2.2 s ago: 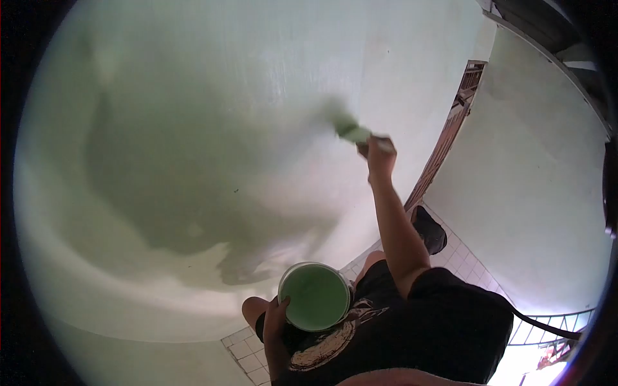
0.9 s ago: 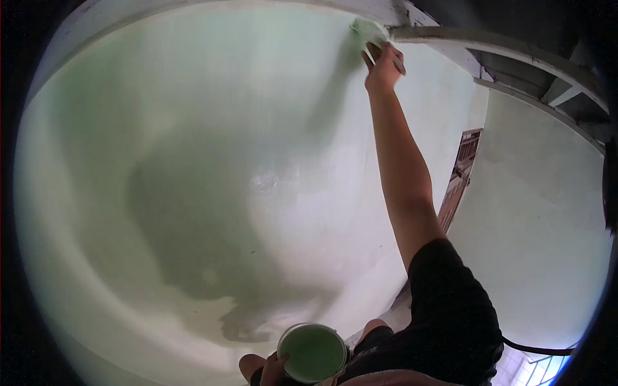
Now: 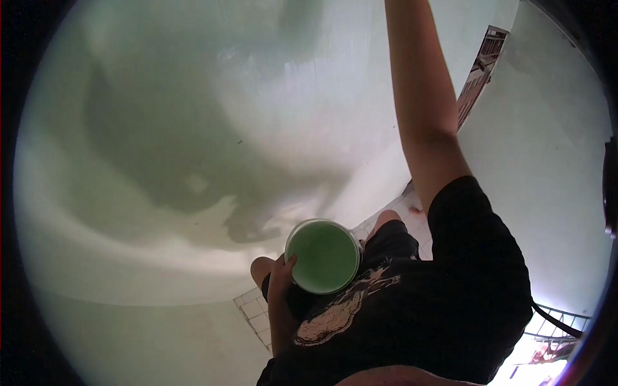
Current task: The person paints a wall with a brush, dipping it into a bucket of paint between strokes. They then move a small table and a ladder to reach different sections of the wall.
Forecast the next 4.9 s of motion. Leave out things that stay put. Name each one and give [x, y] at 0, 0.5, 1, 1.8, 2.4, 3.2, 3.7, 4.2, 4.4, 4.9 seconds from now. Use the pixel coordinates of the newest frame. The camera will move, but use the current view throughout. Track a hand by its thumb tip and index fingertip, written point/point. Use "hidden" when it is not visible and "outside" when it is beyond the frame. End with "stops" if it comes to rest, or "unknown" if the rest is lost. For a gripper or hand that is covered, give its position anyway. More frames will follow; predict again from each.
paint bucket: [323, 259] [324, 256] [343, 256] [354, 251] [345, 248] [339, 255] stops
paintbrush: [379, 126] [376, 148] [400, 183] [392, 191] [359, 198] [373, 225] [335, 253] [334, 257] [338, 249] [330, 263]

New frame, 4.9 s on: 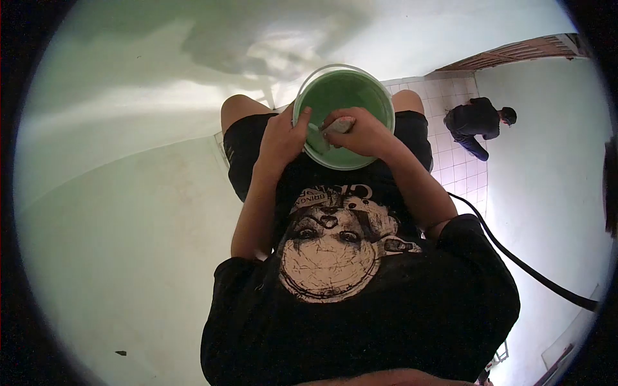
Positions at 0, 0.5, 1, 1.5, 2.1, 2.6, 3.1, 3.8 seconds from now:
paint bucket: [345, 120] [331, 116] [309, 120] [325, 113] [323, 116] [330, 98] [358, 10] [344, 15]
paintbrush: [327, 132] [334, 123] [347, 108] [374, 106] [371, 106] [405, 57] hidden hidden
left hand: [307, 109]/[304, 103] [294, 109]/[294, 109] [280, 116]/[279, 112] [296, 85]/[282, 105] [296, 109]/[300, 104] [293, 88]/[299, 90] outside/[296, 11] [289, 2]/[299, 14]
right hand: [330, 135]/[326, 128] [340, 126]/[338, 120] [362, 99]/[360, 99] [390, 100]/[384, 94] [393, 97]/[387, 95] [442, 62]/[434, 53] unknown

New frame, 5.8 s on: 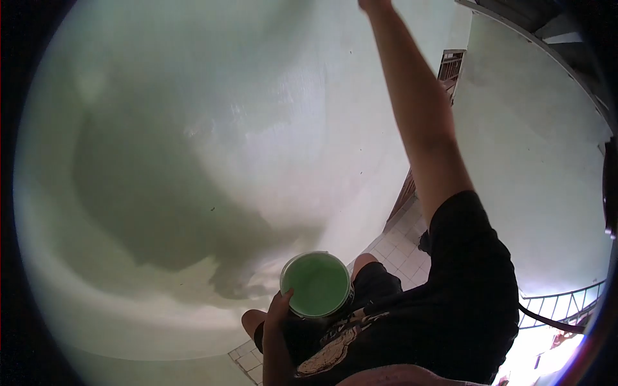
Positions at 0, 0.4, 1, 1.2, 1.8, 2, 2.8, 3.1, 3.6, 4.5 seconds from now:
paintbrush: hidden [358, 132] [347, 90] [361, 158] [358, 100] [357, 166] [361, 157] [358, 16] [357, 128] [356, 13]
right hand: outside [363, 131]/[363, 133] [358, 97]/[356, 96] [363, 158]/[365, 157] [370, 108]/[370, 107] [358, 162]/[360, 161] [364, 156]/[366, 154] [374, 8]/[374, 10] [365, 128]/[364, 128] [368, 16]/[368, 17]

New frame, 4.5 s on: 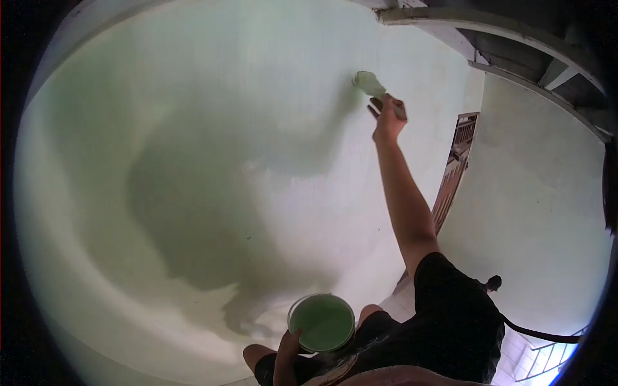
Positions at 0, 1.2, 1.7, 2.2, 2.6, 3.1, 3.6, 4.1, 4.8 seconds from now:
paintbrush: [377, 92] hidden [359, 235] [374, 210] [386, 187] [376, 21] [359, 257] [350, 294] [348, 297]
right hand: [386, 95]/[387, 96] [383, 80]/[379, 81] [360, 231]/[361, 230] unknown

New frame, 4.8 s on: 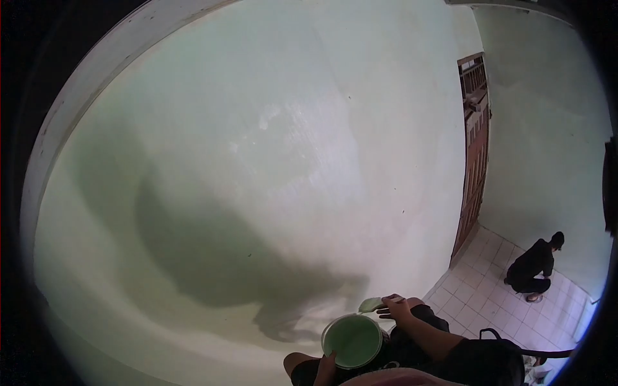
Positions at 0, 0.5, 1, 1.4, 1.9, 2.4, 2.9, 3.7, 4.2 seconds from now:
paint bucket: [352, 342] [367, 334] [373, 330] [367, 326] [376, 327] [373, 327] [370, 329] [375, 319] [405, 297]
paintbrush: [378, 303] [392, 300] [401, 246] [378, 311] [370, 333] [370, 324] [376, 320] [398, 295] [417, 270]
left hand: [331, 344]/[330, 343] [344, 339]/[343, 340] [348, 335]/[347, 336] [346, 334]/[345, 335] [354, 335]/[350, 331] [353, 336]/[349, 332] [349, 338]/[347, 336] [350, 326]/[354, 326] [378, 305]/[382, 305]
right hand: [383, 299]/[384, 299] [400, 295]/[399, 296] [416, 239]/[410, 239] [384, 305]/[383, 303] [372, 334]/[370, 332] [375, 324]/[373, 321] [383, 317]/[381, 315] [399, 292]/[399, 291] [417, 262]/[416, 259]

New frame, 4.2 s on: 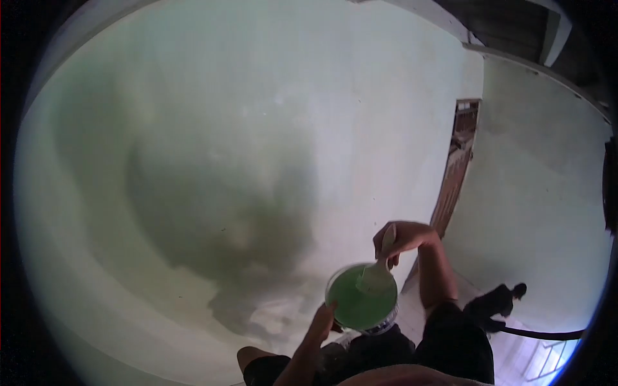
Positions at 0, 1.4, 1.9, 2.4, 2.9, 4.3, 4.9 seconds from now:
paint bucket: [362, 298] [362, 315] [363, 299] [356, 303] [354, 305] [361, 314] [360, 316]
paintbrush: [380, 267] [407, 307] [442, 141] outside [399, 5] [374, 3] [396, 155]
left hand: [336, 300]/[339, 302] [335, 315]/[336, 315] [327, 303]/[333, 306] [325, 307]/[328, 311] [325, 313]/[327, 316] [335, 316]/[335, 319] [333, 316]/[334, 320]
right hand: [381, 259]/[380, 257] [427, 301]/[426, 300] [472, 159]/[462, 155] [405, 0]/[406, 0] [407, 7]/[407, 9] outside/[395, 4] [401, 147]/[400, 148]

